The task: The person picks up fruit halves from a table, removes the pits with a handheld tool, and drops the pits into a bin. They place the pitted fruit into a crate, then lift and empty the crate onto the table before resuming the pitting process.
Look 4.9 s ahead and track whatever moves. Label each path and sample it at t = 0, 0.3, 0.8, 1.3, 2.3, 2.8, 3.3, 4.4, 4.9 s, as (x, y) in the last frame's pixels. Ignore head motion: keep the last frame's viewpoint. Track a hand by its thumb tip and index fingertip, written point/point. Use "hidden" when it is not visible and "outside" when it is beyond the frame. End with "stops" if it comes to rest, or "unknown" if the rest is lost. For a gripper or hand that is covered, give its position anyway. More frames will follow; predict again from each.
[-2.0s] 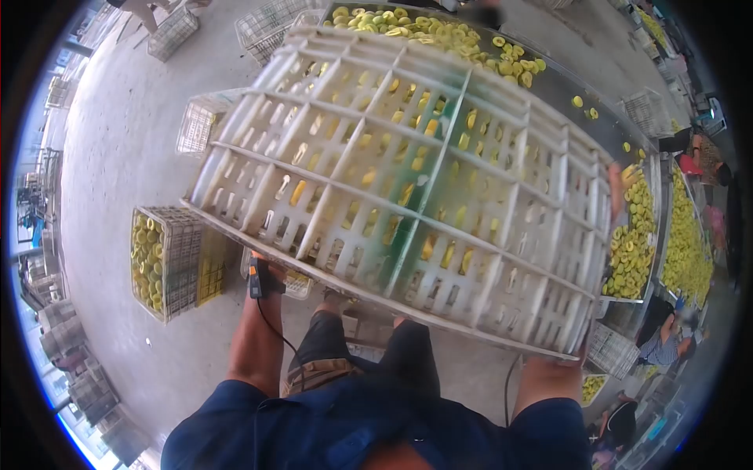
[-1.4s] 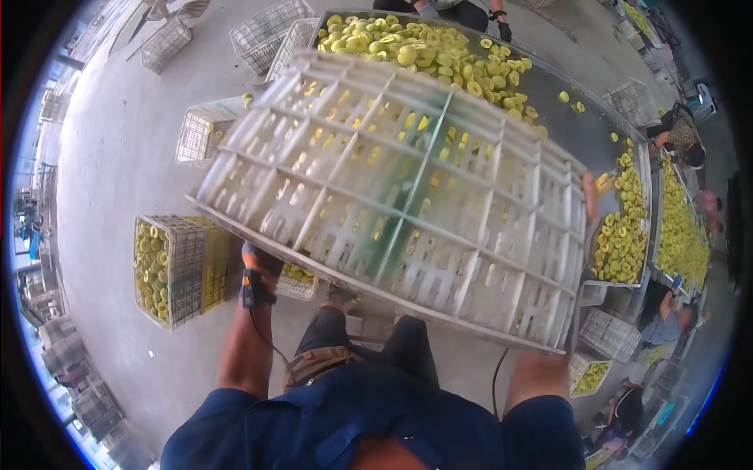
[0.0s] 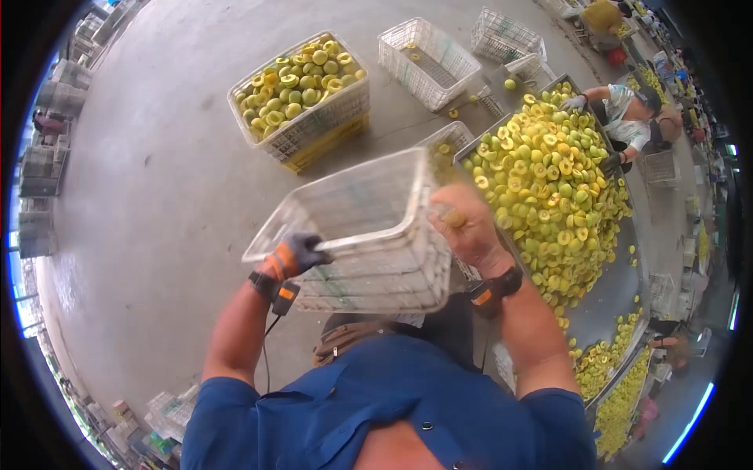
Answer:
white plastic crate: (359, 235) (277, 239) (272, 258) (264, 233) stops
wooden-handled pitting tool: (449, 215) (472, 231) (489, 240) (521, 166) hidden hidden hidden hidden hidden
handful of yellow fruit halves: (413, 54) (413, 54) (413, 54) (413, 54) (413, 54) (413, 47) hidden (420, 45) (438, 49)
yellow fruit halves: (453, 113) (453, 113) (453, 113) (453, 113) hidden hidden hidden (470, 111) (493, 115)
left hand: (331, 262)/(322, 251) (283, 255)/(275, 251) (300, 253)/(298, 251) (371, 83)/(368, 80) (424, 79)/(425, 76) (417, 61)/(416, 60) (406, 56)/(406, 54) (424, 49)/(427, 43) (444, 52)/(445, 48)
right hand: (436, 220)/(440, 210) (459, 237)/(464, 241) (479, 246)/(480, 251) (508, 165)/(506, 171) (454, 126)/(456, 132) (453, 125)/(454, 129) (453, 121)/(454, 123) (472, 115)/(475, 114) (492, 113)/(489, 120)

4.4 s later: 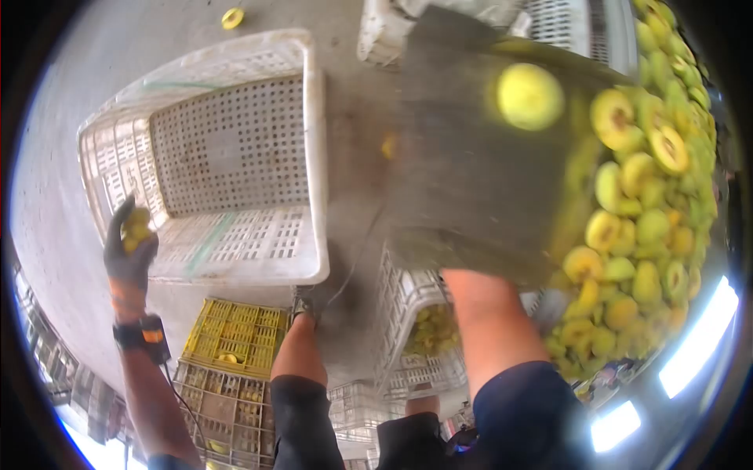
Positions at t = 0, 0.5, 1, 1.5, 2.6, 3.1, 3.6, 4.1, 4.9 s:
wooden-handled pitting tool: hidden hidden hidden (545, 406) (607, 377) (625, 351) (606, 370) (588, 396) (595, 385)
handful of yellow fruit halves: (136, 228) (203, 425) outside outside (570, 435) (586, 385) (585, 379) hidden hidden
yellow fruit halves: (389, 147) (515, 291) (565, 439) hidden hidden hidden hidden hidden hidden
yellow-green fruit half: hidden hidden hidden hidden hidden hidden hidden (567, 424) (592, 387)
left hand: (149, 239)/(133, 200) (229, 443)/(187, 395) outside outside (571, 432)/(579, 424) (582, 380)/(601, 374) (579, 373)/(598, 374) (572, 429)/(589, 417) (592, 391)/(597, 383)
right hand: (397, 143)/(402, 130) (489, 266)/(486, 263) (543, 423)/(551, 409) (537, 414)/(537, 409) (603, 382)/(601, 381) (619, 354)/(620, 350) (599, 374)/(599, 371) (579, 401)/(580, 397) (589, 392)/(592, 385)

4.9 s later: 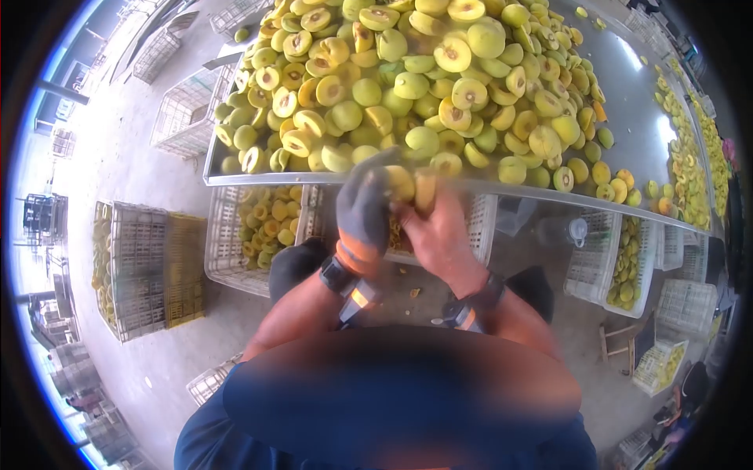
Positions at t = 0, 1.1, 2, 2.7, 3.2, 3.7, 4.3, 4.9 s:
wooden-handled pitting tool: (425, 190) (409, 207) (412, 219) (415, 230) (418, 238) (415, 262) (433, 234) (421, 232)
yellow-green fruit half: (398, 183) (394, 189) (405, 196) (417, 205) (424, 212) (421, 229) hidden hidden
left hand: (382, 174)/(389, 153) (392, 186)/(396, 165) (398, 174)/(402, 173) (413, 185)/(412, 180) (428, 197)/(427, 187) (434, 218)/(438, 200) (395, 183)/(396, 174) (315, 161)/(298, 164)
right hand: (401, 199)/(405, 184) (404, 226)/(414, 220) (410, 244)/(410, 237) (409, 246)/(418, 232) (405, 259)/(403, 244) (401, 281)/(399, 276) (424, 251)/(426, 237) (414, 251)/(418, 239)

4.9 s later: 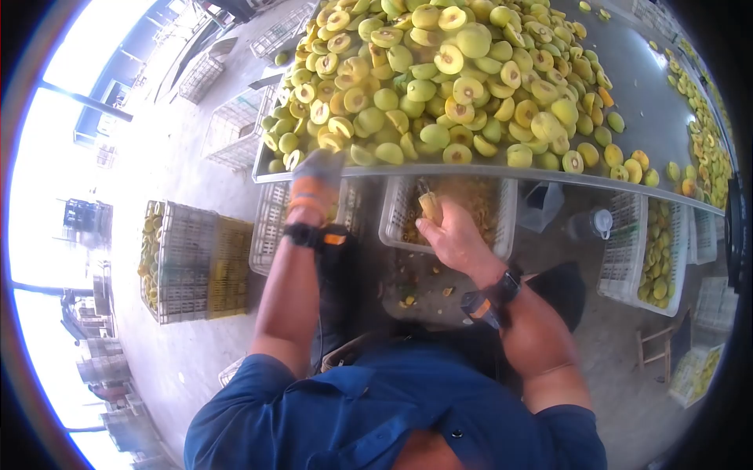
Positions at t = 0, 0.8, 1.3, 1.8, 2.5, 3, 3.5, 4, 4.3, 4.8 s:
wooden-handled pitting tool: (429, 206) (426, 190) (422, 201) (416, 210) (428, 223) (446, 206) (444, 193) (442, 197) (440, 200) (432, 204)
yellow-green fruit half: hidden (402, 170) (409, 185) (411, 189) (426, 190) hidden hidden hidden hidden hidden
yellow-green fruit half: hidden (391, 156) (391, 156) (391, 156) (391, 156) (391, 156) (406, 138) (418, 165) (427, 178) (425, 184)
left hand: (342, 153)/(330, 158) (405, 178)/(407, 158) (406, 182)/(404, 164) (402, 184)/(402, 163) (421, 192)/(425, 170) (372, 149)/(361, 144) (405, 140)/(397, 125) (415, 172)/(408, 153) (425, 184)/(419, 167) (421, 178)/(422, 161)
right hand: (422, 220)/(429, 214) (424, 206)/(435, 197) (414, 215)/(423, 208) (411, 225)/(414, 213) (417, 241)/(420, 243) (435, 219)/(441, 229) (430, 206)/(434, 216) (433, 207)/(434, 207) (433, 216)/(441, 211) (429, 220)/(430, 214)

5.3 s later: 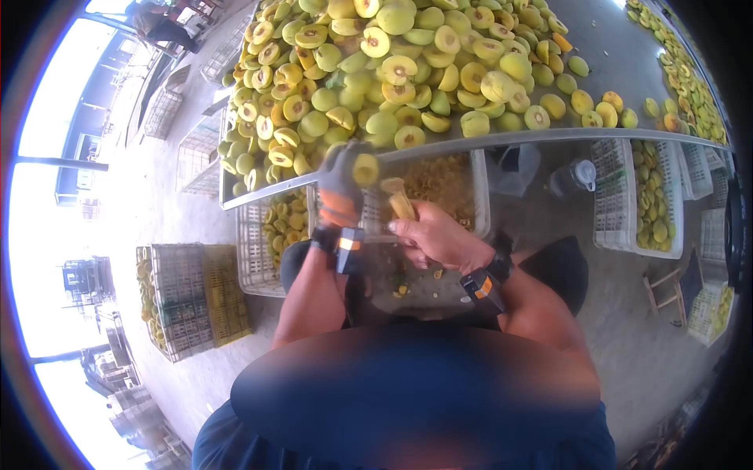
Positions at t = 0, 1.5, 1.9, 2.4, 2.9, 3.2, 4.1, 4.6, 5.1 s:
wooden-handled pitting tool: (401, 204) (391, 185) (390, 187) (388, 192) (387, 197) (390, 209) (402, 200) (405, 195) (410, 188)
yellow-green fruit half: hidden (369, 162) (369, 166) (372, 169) (379, 178) (387, 182) hidden hidden hidden
left hand: (373, 169)/(369, 147) (372, 174)/(360, 153) (375, 178)/(359, 157) (375, 181)/(360, 161) (371, 167)/(368, 155) (383, 176)/(382, 159) (253, 198)/(248, 189) (391, 186)/(392, 172) (389, 132)/(384, 110)
right hand: (393, 224)/(398, 230) (384, 201)/(391, 194) (393, 200)/(398, 197) (384, 208)/(383, 202) (385, 222)/(383, 214) (381, 228)/(379, 231) (395, 222)/(401, 230) (401, 216)/(404, 224) (400, 207)/(404, 216)

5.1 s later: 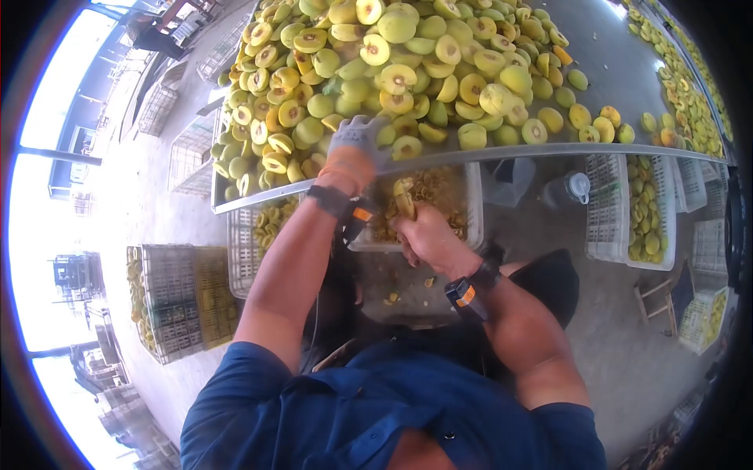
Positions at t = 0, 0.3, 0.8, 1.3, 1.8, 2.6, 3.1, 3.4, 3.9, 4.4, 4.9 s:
wooden-handled pitting tool: (405, 201) (409, 201) (414, 184) (400, 180) (399, 192) (376, 215) (400, 221) (391, 221) (384, 216) (402, 189) (407, 171)
yellow-green fruit half: (384, 133) (367, 127) (379, 167) (380, 177) (373, 168) (377, 190) (327, 190) hidden hidden hidden hidden
yellow-green fruit half: hidden hidden hidden hidden hidden hidden hidden hidden (337, 127) (378, 163) (378, 169)
left hand: (386, 142)/(380, 120) (364, 133)/(362, 117) (375, 173)/(374, 151) (376, 183)/(371, 164) (372, 177)/(363, 159) (369, 186)/(372, 166) (318, 171)/(324, 166) (264, 186)/(255, 176) (331, 130)/(332, 108) (373, 177)/(369, 150) (376, 180)/(373, 149)
right hand: (395, 220)/(399, 229) (399, 222)/(401, 227) (400, 194)/(402, 187) (388, 189)/(391, 178) (393, 208)/(401, 197) (367, 235)/(366, 237) (391, 244)/(391, 244) (385, 238)/(393, 234) (381, 230)/(387, 223) (394, 199)/(397, 190) (392, 181)/(392, 181)

